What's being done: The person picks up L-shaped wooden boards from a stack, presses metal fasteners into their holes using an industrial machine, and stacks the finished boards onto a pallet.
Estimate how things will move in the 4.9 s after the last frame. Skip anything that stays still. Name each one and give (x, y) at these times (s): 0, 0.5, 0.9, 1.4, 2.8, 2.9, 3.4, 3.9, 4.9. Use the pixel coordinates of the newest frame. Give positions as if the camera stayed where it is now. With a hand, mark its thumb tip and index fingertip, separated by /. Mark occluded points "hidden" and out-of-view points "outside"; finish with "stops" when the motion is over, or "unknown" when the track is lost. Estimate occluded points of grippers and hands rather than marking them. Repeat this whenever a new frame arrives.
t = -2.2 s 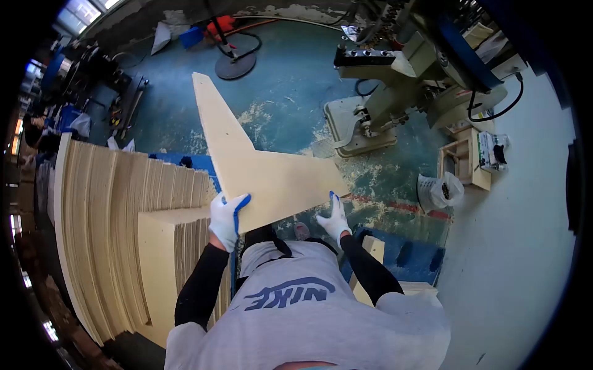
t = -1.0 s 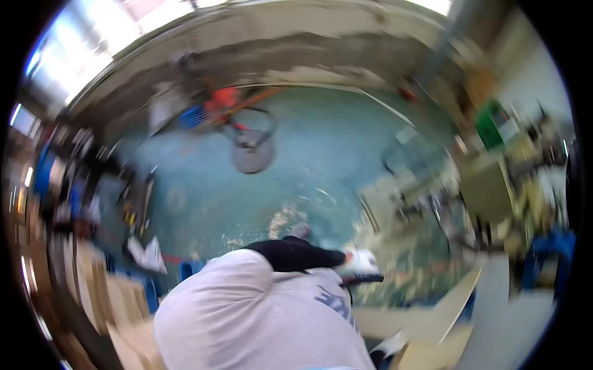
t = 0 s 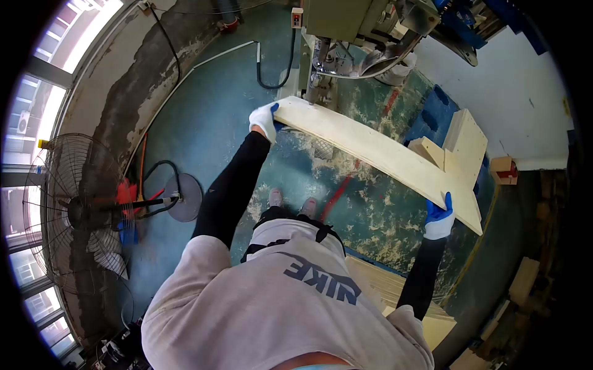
L-shaped wooden board: (394, 159) (381, 160) (374, 151) (376, 140) (381, 120) (385, 121) (402, 133) (398, 129) (402, 128)
left hand: (277, 109)/(285, 108) (248, 134)/(259, 144) (251, 121)/(258, 134) (257, 106)/(261, 119) (262, 93)/(262, 77) (266, 97)/(266, 82) (298, 83)/(301, 74) (295, 86)/(296, 76) (289, 91)/(290, 103)
right hand: (450, 195)/(444, 188) (454, 204)/(449, 186) (411, 182)/(404, 169) (415, 171)/(409, 159) (426, 154)/(418, 143) (428, 155)/(423, 144) (441, 176)/(434, 164) (439, 169)/(432, 158) (443, 175)/(437, 163)

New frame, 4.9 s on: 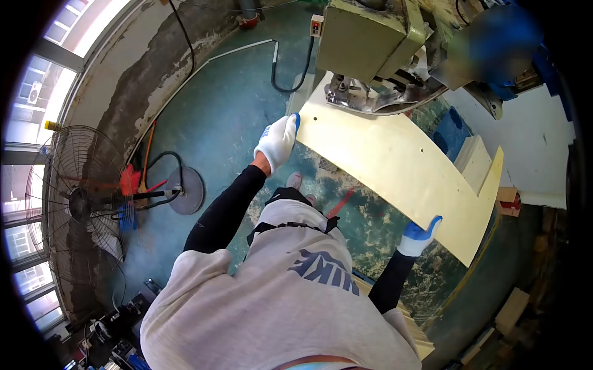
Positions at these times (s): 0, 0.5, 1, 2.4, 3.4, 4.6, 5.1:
L-shaped wooden board: (408, 171) (416, 165) (421, 165) (327, 150) (334, 139) (297, 117) (291, 109)
left hand: (295, 119)/(294, 130) (309, 97)/(310, 109) (307, 98)/(308, 107) (198, 95)/(204, 88) (215, 71)/(218, 67) (232, 106)/(244, 105) (232, 96)/(243, 94)
right hand: (441, 220)/(438, 206) (444, 211)/(441, 197) (446, 209)/(442, 195) (361, 196)/(358, 182) (388, 203)/(385, 186) (327, 158)/(323, 146) (415, 209)/(419, 209)

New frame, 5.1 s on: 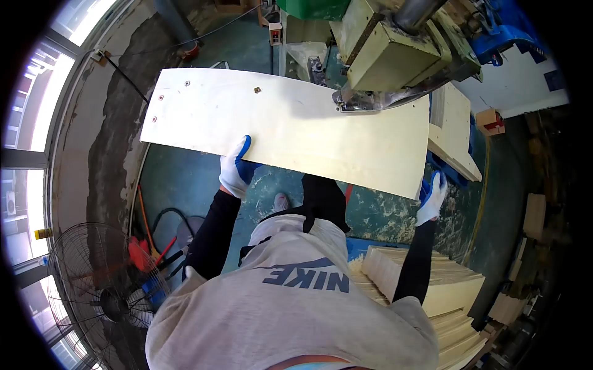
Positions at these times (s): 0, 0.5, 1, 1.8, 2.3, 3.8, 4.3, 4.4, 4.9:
L-shaped wooden board: (310, 129) (308, 127) (278, 169) (253, 165) (250, 156) (195, 178) (190, 175) (190, 176) (186, 179)
left hand: (245, 137)/(253, 130) (248, 140)/(250, 133) (200, 184)/(206, 170) (195, 176)/(183, 164) (258, 181)/(249, 165) (172, 198)/(172, 184) (171, 200)/(169, 185) (170, 200)/(168, 185) (168, 208)/(166, 190)
right hand: (438, 174)/(438, 171) (420, 155)/(414, 153) (392, 173)/(384, 170) (349, 165)/(344, 161) (345, 164)/(339, 161) (321, 124)/(311, 128) (319, 126)/(309, 129) (319, 128)/(308, 131) (323, 125)/(311, 122)

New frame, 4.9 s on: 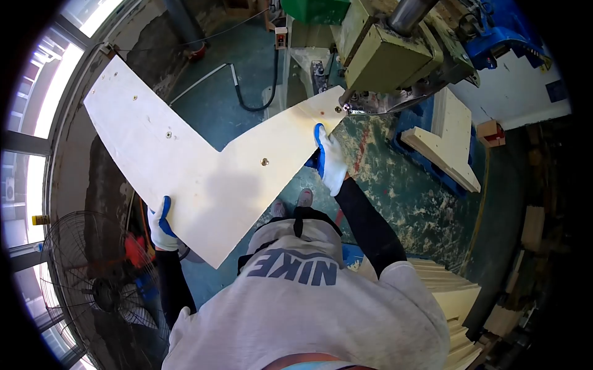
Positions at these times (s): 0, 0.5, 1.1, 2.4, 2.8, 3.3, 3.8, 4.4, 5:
L-shaped wooden board: (185, 171) (157, 135) (157, 202) (494, 159) (508, 144) (483, 134) (472, 133) (472, 141) (472, 141)
left hand: (166, 199)/(165, 182) (124, 162)/(125, 147) (130, 214)/(137, 201) (476, 161)/(472, 158) (490, 158)/(485, 156) (460, 138)/(455, 133) (448, 135)/(443, 125) (464, 166)/(457, 165) (436, 313)/(432, 325)
right hand: (321, 126)/(310, 123) (325, 121)/(305, 115) (295, 163)/(283, 158) (495, 182)/(494, 183) (495, 167)/(495, 166) (477, 150)/(477, 151) (465, 150)/(468, 152) (472, 157)/(469, 157) (476, 199)/(471, 198)

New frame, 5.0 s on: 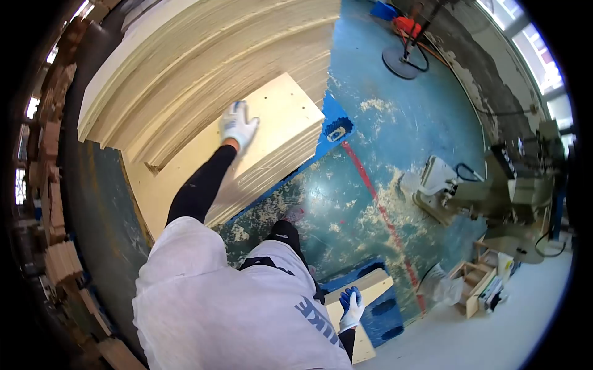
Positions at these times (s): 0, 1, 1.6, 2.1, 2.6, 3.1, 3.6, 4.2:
L-shaped wooden board: (213, 157) (239, 212) (306, 238) (406, 201) (440, 186) (488, 187) (470, 151) (464, 147)
left hand: (258, 119)/(243, 102) (170, 255)/(160, 261) (226, 271)/(234, 274) (377, 160)/(369, 169) (423, 137)/(407, 137) (481, 137)/(472, 138) (464, 97)/(457, 100) (466, 91)/(462, 94)
right hand: (354, 293)/(353, 288) (341, 185)/(327, 180) (433, 185)/(418, 176) (447, 257)/(444, 246) (448, 255)/(446, 250) (474, 260)/(471, 256) (462, 226)/(459, 220) (443, 221)/(441, 217)

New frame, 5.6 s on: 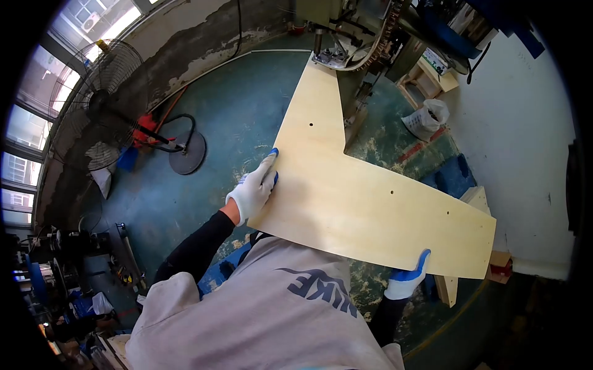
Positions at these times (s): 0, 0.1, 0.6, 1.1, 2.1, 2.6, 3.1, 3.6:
L-shaped wooden board: (357, 205) (357, 204) (349, 150) (333, 125) (324, 120) (270, 87) (287, 72) (291, 74)
left hand: (272, 176)/(272, 153) (272, 176)/(272, 153) (272, 113)/(272, 99) (275, 89)/(279, 78) (263, 89)/(268, 76) (209, 69)/(212, 61) (234, 54)/(236, 44) (238, 50)/(242, 42)
right hand: (428, 252)/(423, 237) (427, 254)/(422, 238) (423, 202)/(416, 190) (407, 188)/(402, 178) (394, 190)/(391, 178) (339, 131)/(334, 123) (351, 113)/(348, 107) (344, 116)/(342, 112)

